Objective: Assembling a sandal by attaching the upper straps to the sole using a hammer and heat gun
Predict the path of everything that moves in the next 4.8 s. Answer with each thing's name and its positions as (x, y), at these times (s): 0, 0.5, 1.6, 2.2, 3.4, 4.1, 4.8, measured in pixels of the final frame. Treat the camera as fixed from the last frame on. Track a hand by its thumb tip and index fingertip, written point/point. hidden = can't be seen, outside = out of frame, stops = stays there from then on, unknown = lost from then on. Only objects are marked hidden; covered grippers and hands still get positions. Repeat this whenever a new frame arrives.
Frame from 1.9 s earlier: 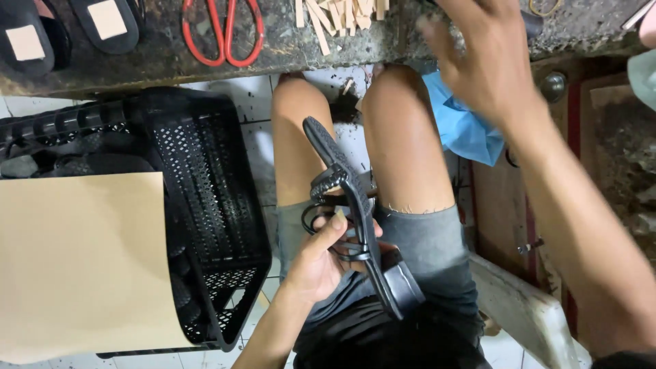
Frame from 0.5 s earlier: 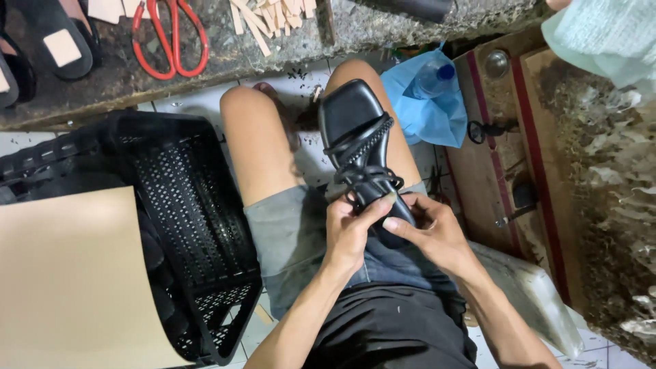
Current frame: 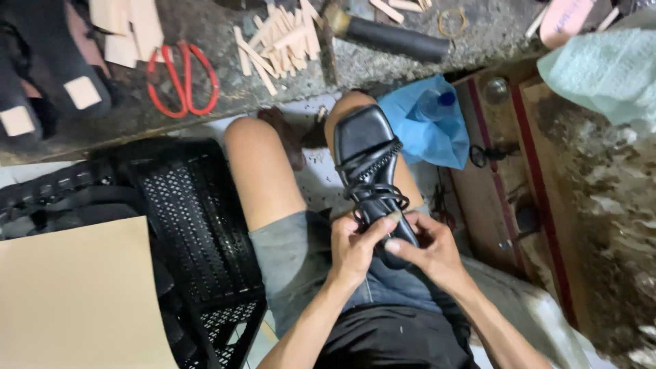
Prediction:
black heeled sandal with textured outsole: (373, 180) (376, 187) (370, 257) (368, 265) (389, 286) (378, 270) (367, 259)
left hand: (400, 213)/(392, 218) (385, 229)/(381, 236) (374, 278)/(365, 267) (377, 277)/(377, 270) (391, 265)/(374, 271) (377, 267)/(360, 249) (362, 265)/(351, 285)
right hand: (387, 241)/(394, 228) (386, 252)/(392, 239) (380, 288)/(397, 269) (394, 272)/(405, 290) (395, 253)/(400, 244) (386, 262)/(388, 235) (383, 292)/(402, 255)

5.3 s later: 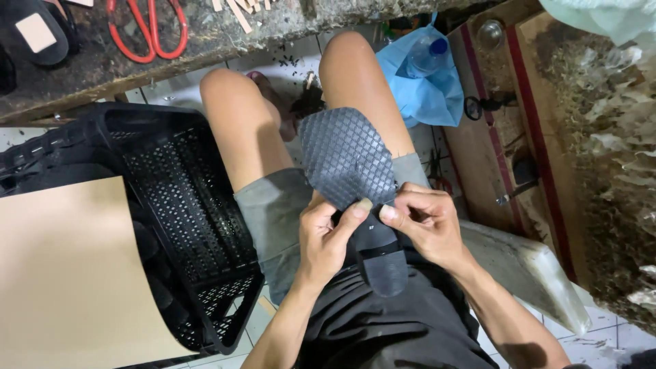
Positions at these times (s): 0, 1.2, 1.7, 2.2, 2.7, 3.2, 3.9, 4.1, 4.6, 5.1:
black heeled sandal with textured outsole: (359, 195) (335, 150) (338, 154) (312, 151) (322, 154) outside outside outside hidden hidden
left hand: (366, 206)/(363, 213) (363, 228)/(353, 215) (359, 220)/(352, 211) (361, 199)/(351, 175) (345, 184)/(340, 185) (259, 140)/(253, 105) (317, 135)/(315, 130) (352, 123)/(354, 115) outside outside
right hand: (379, 212)/(402, 227) (376, 239)/(370, 183) (364, 235)/(363, 194) (362, 218)/(374, 176) (343, 213)/(350, 190) (274, 60)/(277, 20) outside (601, 44)/(602, 26) outside outside

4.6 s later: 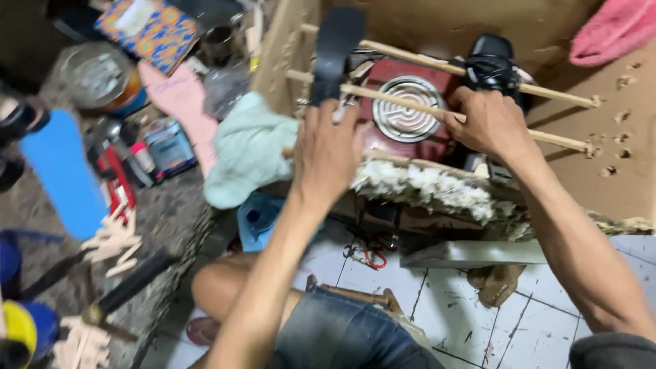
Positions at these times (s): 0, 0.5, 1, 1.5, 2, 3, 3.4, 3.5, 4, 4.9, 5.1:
black strappy sandal with pink underside: (490, 87) (465, 71) (456, 69) (456, 81) (442, 79) (449, 82) (447, 71) (444, 70) (473, 50) (476, 47) (482, 40)
loose black outsole: (334, 56) (353, 56) (383, 57) (385, 57) (385, 55) (383, 59) stops
left hand: (360, 132)/(352, 111) (368, 101)/(364, 75) (381, 109)/(378, 91) (386, 112)/(380, 89) (384, 113)/(381, 87) (380, 119)/(380, 87) (378, 118)/(378, 88) (380, 117)/(378, 88) (382, 118)/(378, 87) (382, 118)/(380, 84) (390, 115)/(381, 82)
right hand: (443, 116)/(458, 105) (440, 121)/(472, 102) (460, 79)/(461, 42) (471, 59)/(467, 41) (451, 70)/(446, 80) (446, 70)/(443, 84) (451, 59)/(451, 73) (458, 51)/(459, 59) (481, 42)/(510, 17) (467, 53)/(496, 21) (477, 45)/(509, 11)

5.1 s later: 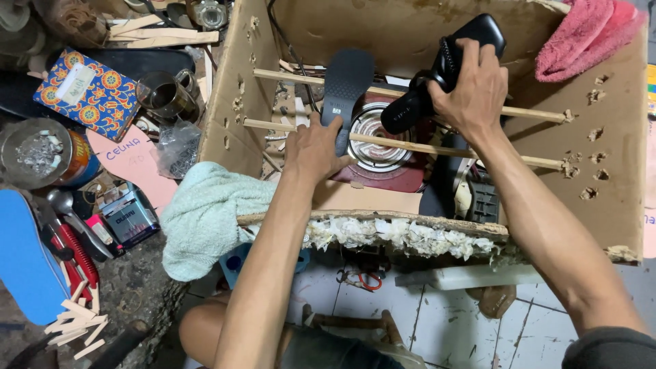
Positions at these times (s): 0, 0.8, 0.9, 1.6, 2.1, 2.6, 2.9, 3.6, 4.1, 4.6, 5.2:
black strappy sandal with pink underside: (439, 77) (354, 336) outside outside outside outside outside outside outside outside outside
hammer with black handle: (121, 346) (121, 346) (121, 346) (121, 346) (110, 343) (291, 364) (294, 345) (287, 342) (285, 352) (282, 336) (282, 345)
left hand: (354, 160)/(341, 125) outside outside outside outside outside outside outside outside outside outside
right hand: (435, 81)/(463, 46) (361, 343)/(336, 305) (337, 356)/(327, 355) outside outside outside outside outside outside outside outside

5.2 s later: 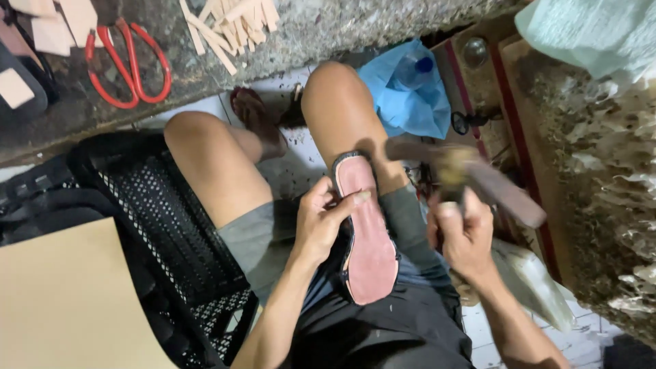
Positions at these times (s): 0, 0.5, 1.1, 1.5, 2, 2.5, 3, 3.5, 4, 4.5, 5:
black strappy sandal with pink underside: (365, 230) (356, 225) (326, 208) (320, 200) (322, 202) (321, 199) (324, 204) (313, 205) (305, 193) stops
hammer with black handle: (454, 176) (440, 208) (435, 201) (476, 199) (459, 203) (451, 229) (392, 259) (332, 67) (321, 29) stops
thin beige strip: hidden hidden hidden hidden hidden hidden hidden hidden (216, 11) outside (271, 154)
left hand: (362, 199)/(349, 198) (343, 203)/(327, 187) (300, 223)/(283, 209) (295, 226)/(278, 216) (292, 222)/(281, 217) (295, 218)/(285, 214) (300, 213)/(294, 226) (275, 218)/(271, 210) (259, 216)/(230, 197) (248, 55)/(225, 27) (249, 166)/(250, 149)
right hand: (434, 203)/(431, 238) (432, 233)/(429, 255) (432, 232)/(431, 247) (459, 223)/(450, 243) (449, 222)/(437, 247) (437, 248)/(421, 257) (392, 275)/(397, 270) (341, 85)/(353, 56) (254, 14)/outside (239, 0)/outside (298, 148)/(292, 148)

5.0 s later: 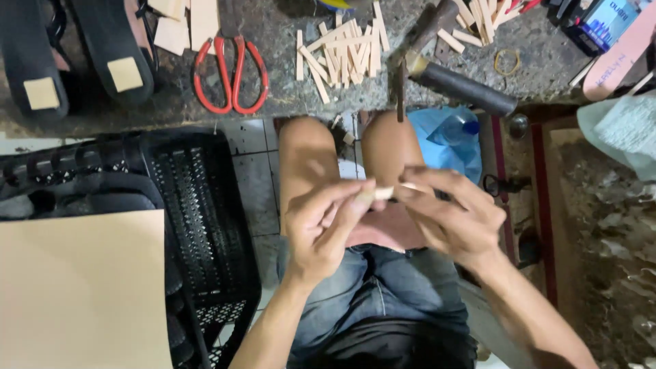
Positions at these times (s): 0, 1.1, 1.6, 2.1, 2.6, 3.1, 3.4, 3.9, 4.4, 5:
black strappy sandal with pink underside: (381, 228) (366, 243) (368, 238) (371, 235) (374, 228) (374, 226) (371, 228) (381, 228) stops
thin beige strip: (385, 193) (349, 247) (350, 243) (353, 237) (352, 230) (352, 227) (355, 227) (357, 231) stops
thin beige strip: hidden hidden hidden hidden (346, 46) (357, 49) (376, 186) (396, 276) (383, 250) (363, 247)
left hand: (370, 201)/(372, 184) (330, 256)/(321, 235) (344, 245)/(324, 238) (349, 239)/(326, 236) (335, 236)/(321, 233) (340, 235)/(321, 232) (341, 237)/(322, 226) (347, 245)/(328, 225) (343, 238)/(332, 219) (356, 249)/(337, 222)
right hand: (404, 190)/(402, 191) (366, 241)/(365, 235) (364, 239)/(364, 236) (366, 234)/(377, 224) (355, 57)/(362, 41) (376, 60)/(385, 64) (402, 191)/(412, 192) (424, 285)/(425, 275) (407, 258)/(408, 250) (384, 245)/(383, 242)

